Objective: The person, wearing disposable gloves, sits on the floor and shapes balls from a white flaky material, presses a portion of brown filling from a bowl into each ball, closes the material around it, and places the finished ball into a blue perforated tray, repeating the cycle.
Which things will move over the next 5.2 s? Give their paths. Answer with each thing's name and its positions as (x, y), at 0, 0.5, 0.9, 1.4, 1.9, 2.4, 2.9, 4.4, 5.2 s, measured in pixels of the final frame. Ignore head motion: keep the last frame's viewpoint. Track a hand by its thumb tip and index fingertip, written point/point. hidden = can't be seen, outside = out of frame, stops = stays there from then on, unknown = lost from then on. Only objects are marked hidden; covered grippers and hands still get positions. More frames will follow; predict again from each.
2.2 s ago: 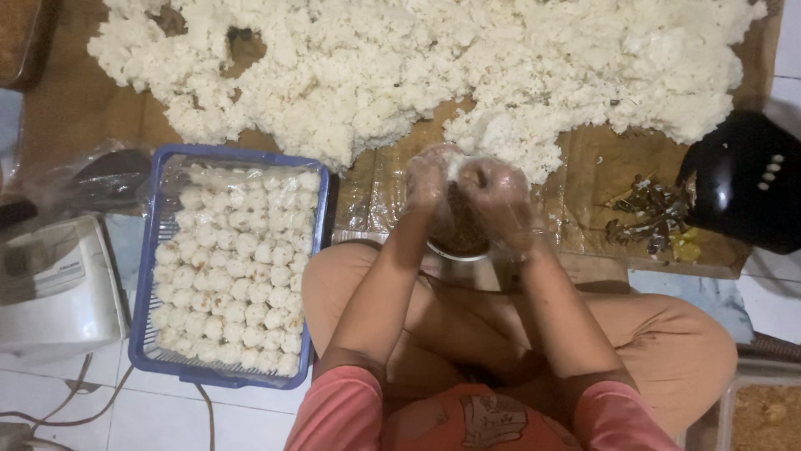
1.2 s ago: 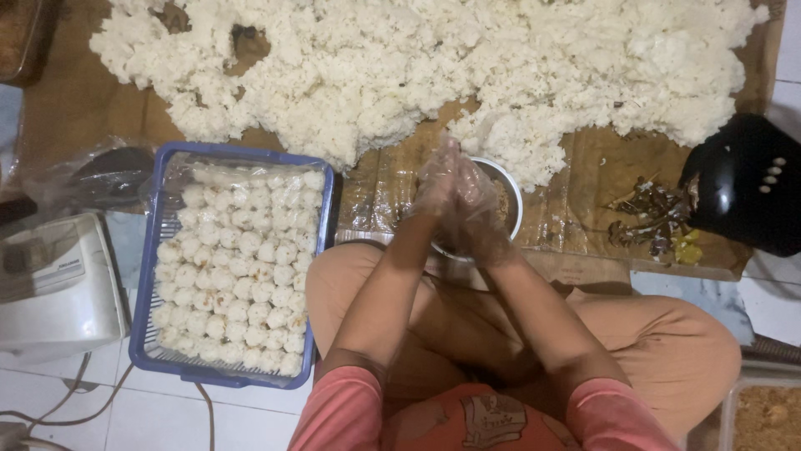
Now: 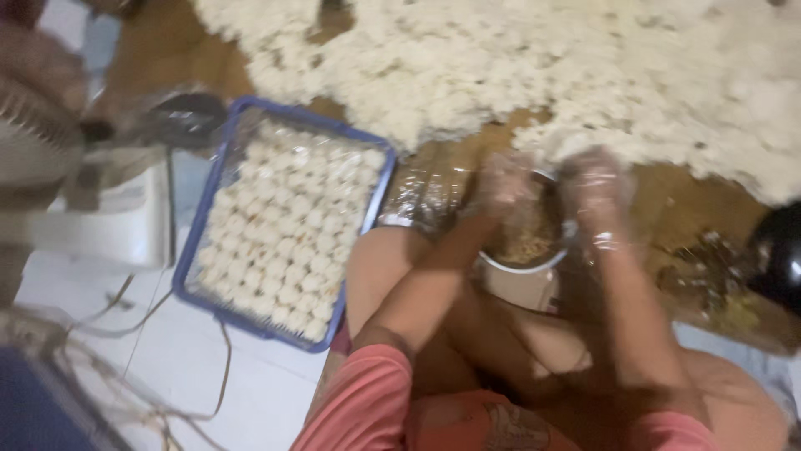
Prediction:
white rice ball: (516, 179) (280, 142) hidden hidden hidden hidden hidden hidden hidden
white rice ball: hidden hidden hidden hidden hidden (529, 196) (504, 164) (521, 178) (516, 180)
left hand: (535, 167)/(531, 161) (296, 130)/(278, 117) (268, 165)/(258, 164) (512, 159)/(505, 137) (524, 169)/(514, 165) (522, 162)/(541, 174) (518, 157)/(506, 153) (513, 144)/(506, 173) (509, 143)/(493, 172)
right hand: (561, 177)/(560, 172) (601, 174)/(615, 177) (605, 199)/(603, 197) (603, 207)/(614, 211) (616, 212)/(613, 214) (515, 205)/(516, 183) (489, 227)/(496, 213) (498, 192)/(517, 163) (518, 179)/(516, 173)

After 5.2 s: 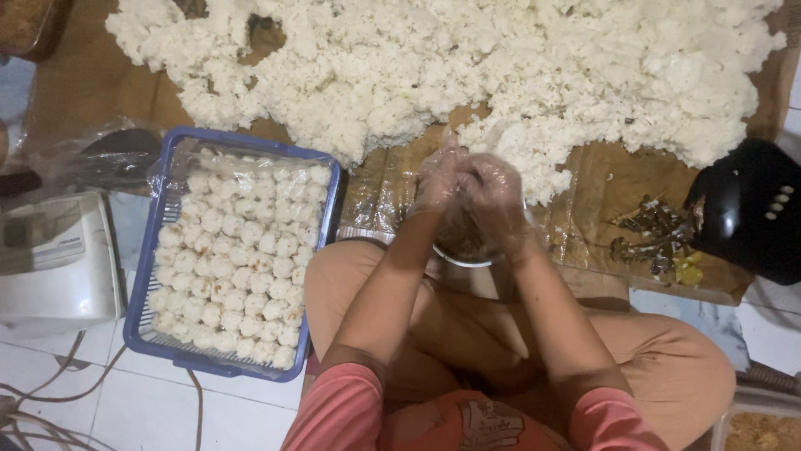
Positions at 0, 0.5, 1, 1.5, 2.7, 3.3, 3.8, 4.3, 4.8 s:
white rice ball: (461, 175) (467, 173) (181, 193) (173, 213) (178, 205) stops
left hand: (455, 140)/(445, 170) (463, 139)/(467, 165) (206, 177)/(201, 173) (195, 195)/(191, 196) (450, 143)/(449, 141) (460, 150)/(462, 151) (451, 150)/(472, 159) (463, 146)/(458, 146) (457, 150)/(460, 145)
right hand: (462, 174)/(459, 168) (471, 180)/(471, 170) (541, 179)/(544, 176) (546, 197)/(555, 187) (541, 191)/(541, 178) (539, 202)/(539, 202) (447, 178)/(443, 166) (435, 219)/(437, 211) (468, 197)/(467, 201)

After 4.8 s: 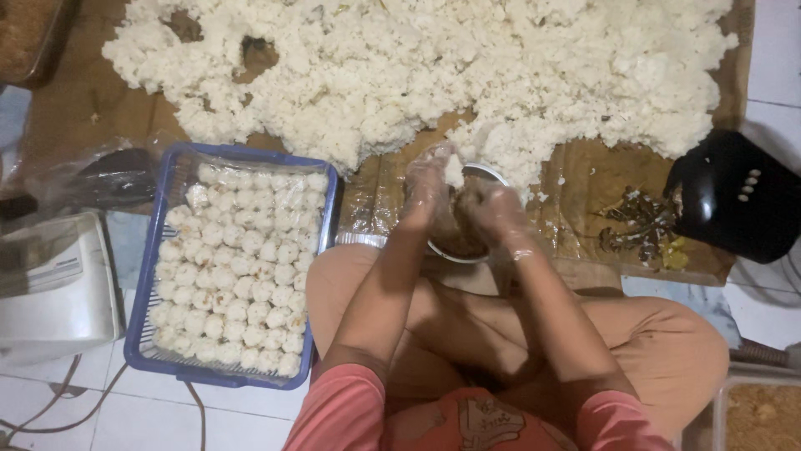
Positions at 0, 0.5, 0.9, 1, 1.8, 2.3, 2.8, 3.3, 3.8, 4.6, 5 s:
white rice ball: (452, 170) (459, 169) (465, 173) (457, 175) (447, 157) (449, 180) (454, 179) (463, 172) (261, 186) hidden hidden
left hand: (449, 151)/(451, 147) (463, 159)/(462, 146) (451, 152)/(457, 150) (449, 152)/(460, 159) (441, 139)/(443, 137) (450, 156)/(454, 153) (450, 152)/(450, 175) (481, 162)/(478, 156) (284, 169)/(277, 168) (465, 163)/(458, 161) (189, 189)/(186, 186)
right hand: (464, 193)/(463, 198) (473, 169)/(471, 167) (476, 183)/(471, 170) (458, 178)/(454, 162) (458, 154)/(447, 138) (453, 179)/(447, 164) (457, 175)/(453, 173) (552, 153)/(557, 152) (541, 178)/(553, 179) (534, 166)/(531, 165) (545, 174)/(544, 174)

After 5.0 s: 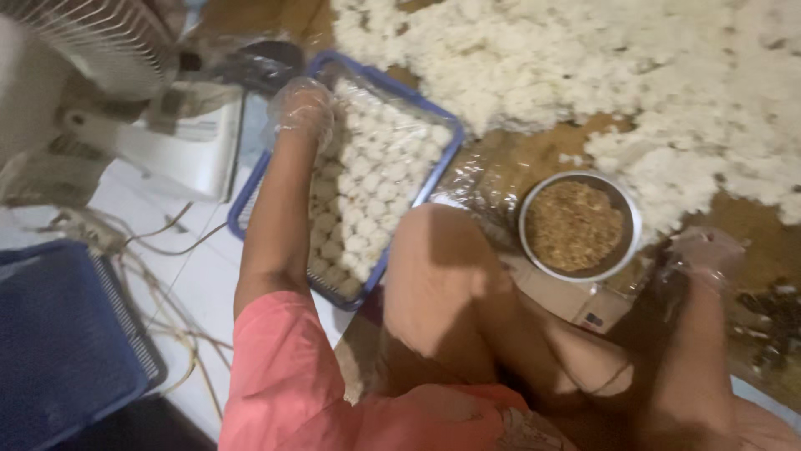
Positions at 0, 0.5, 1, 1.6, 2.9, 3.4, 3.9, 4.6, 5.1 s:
left hand: (321, 100)/(319, 97) (313, 136)/(308, 128) (592, 202)/(599, 143) (570, 145)/(587, 161) (583, 167)/(591, 162) (593, 170)/(583, 168) (571, 159)/(569, 172) (575, 152)/(575, 172) (576, 171)/(581, 167)
right hand: (684, 221)/(682, 221) (653, 219)/(657, 222) (700, 229)/(703, 217) (601, 187)/(608, 183) (614, 208)/(609, 196) (567, 200)/(580, 177) (596, 175)/(598, 165) (608, 193)/(603, 174) (589, 203)/(585, 191)

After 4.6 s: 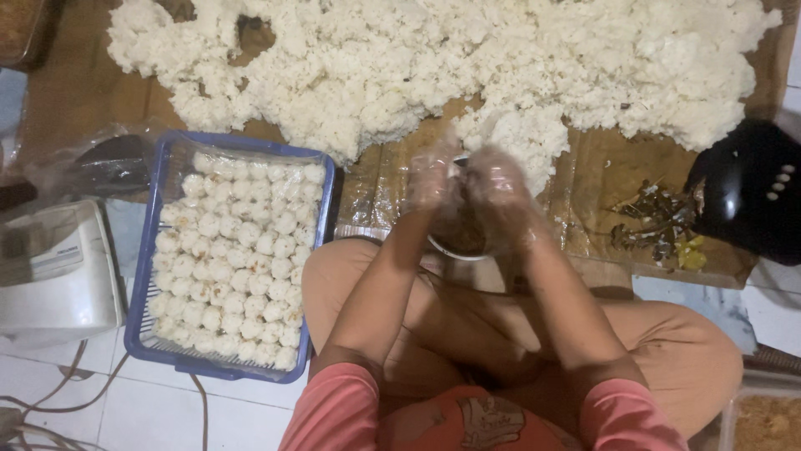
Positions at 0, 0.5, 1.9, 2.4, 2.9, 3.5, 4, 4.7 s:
white rice ball: hidden hidden hidden hidden hidden (453, 172) (456, 155) (464, 166)
left hand: (442, 140)/(453, 156) (453, 155)/(456, 149) (294, 211)/(293, 201) (476, 150)/(468, 138) (445, 148)/(435, 136) (455, 138)/(483, 149) (461, 151)/(452, 139) (460, 149)/(469, 139)
right hand: (475, 169)/(464, 154) (462, 185)/(454, 175) (543, 162)/(555, 146) (553, 163)/(548, 157) (529, 147)/(526, 141) (449, 187)/(445, 168) (431, 216)/(442, 185) (469, 167)/(466, 159)

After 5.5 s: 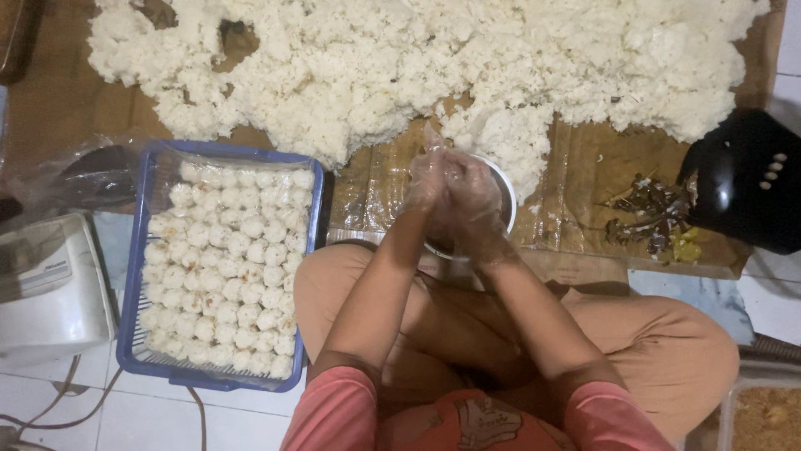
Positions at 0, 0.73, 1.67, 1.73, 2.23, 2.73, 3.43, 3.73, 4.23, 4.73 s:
white rice ball: (447, 169) (444, 148) (451, 166) (450, 168) (459, 165) (224, 192) hidden hidden hidden hidden
left hand: (437, 138)/(450, 156) (436, 131)/(451, 142) (447, 147)/(449, 143) (449, 141)/(449, 138) (465, 136)/(472, 133) (241, 179)/(240, 170) (275, 220)/(260, 215) (411, 162)/(400, 155) (435, 147)/(434, 138) (448, 145)/(445, 141)
right hand: (436, 179)/(444, 159) (450, 152)/(440, 136) (450, 167)/(446, 163) (452, 169)/(450, 164) (525, 126)/(527, 116) (544, 132)/(539, 111) (543, 167)/(542, 154) (545, 172)/(549, 167) (542, 165)/(541, 167) (507, 168)/(502, 162)

